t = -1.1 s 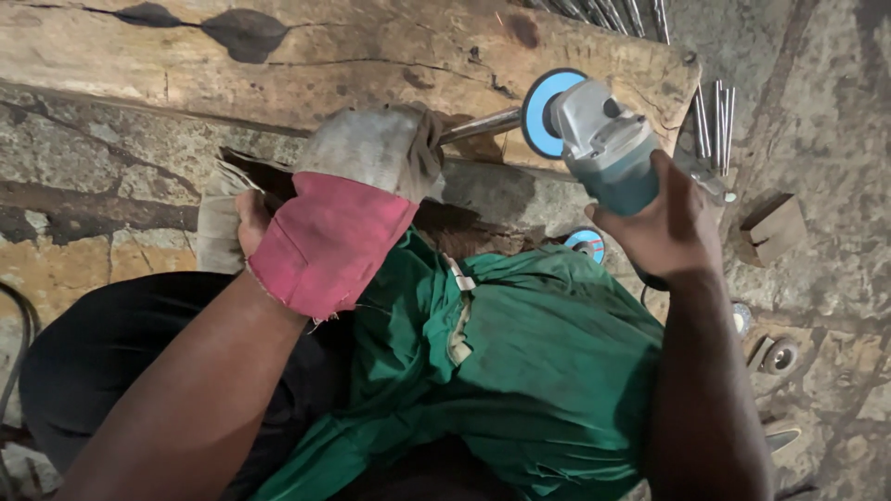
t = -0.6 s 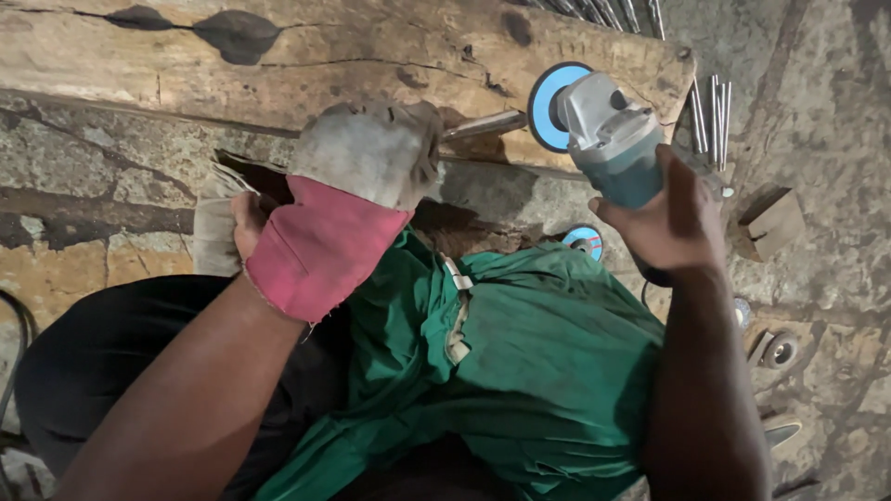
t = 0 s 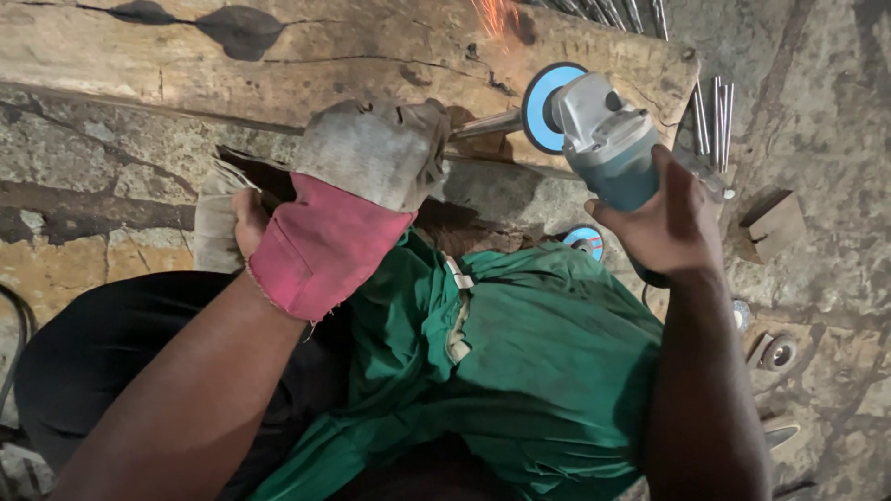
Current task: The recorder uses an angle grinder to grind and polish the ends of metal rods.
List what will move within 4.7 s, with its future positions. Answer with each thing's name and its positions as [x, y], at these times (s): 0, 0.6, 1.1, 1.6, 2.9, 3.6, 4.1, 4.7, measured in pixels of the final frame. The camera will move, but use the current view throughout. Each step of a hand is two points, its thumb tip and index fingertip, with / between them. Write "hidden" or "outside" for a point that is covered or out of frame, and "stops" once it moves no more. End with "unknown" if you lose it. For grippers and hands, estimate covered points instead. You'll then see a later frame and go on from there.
teal angle grinder with blue disc: [606, 141] [590, 138] [576, 142] [598, 140] [603, 146] [614, 147] [591, 148] [575, 147]
shiny metal rod: [477, 127] [472, 124] [471, 127] [479, 130] [479, 141] [474, 137] [471, 144] [466, 149]
left hand: [238, 181]/[345, 137] [354, 187]/[378, 116] [419, 166]/[416, 124] [425, 160]/[415, 143] [417, 159]/[399, 142] [396, 155]/[387, 135] [371, 207]/[382, 132] [406, 169]/[397, 142]
right hand: [593, 209]/[640, 161] [584, 207]/[634, 156] [576, 215]/[624, 157] [580, 206]/[616, 162] [590, 206]/[635, 159] [600, 210]/[638, 163] [581, 219]/[626, 164] [566, 214]/[606, 162]

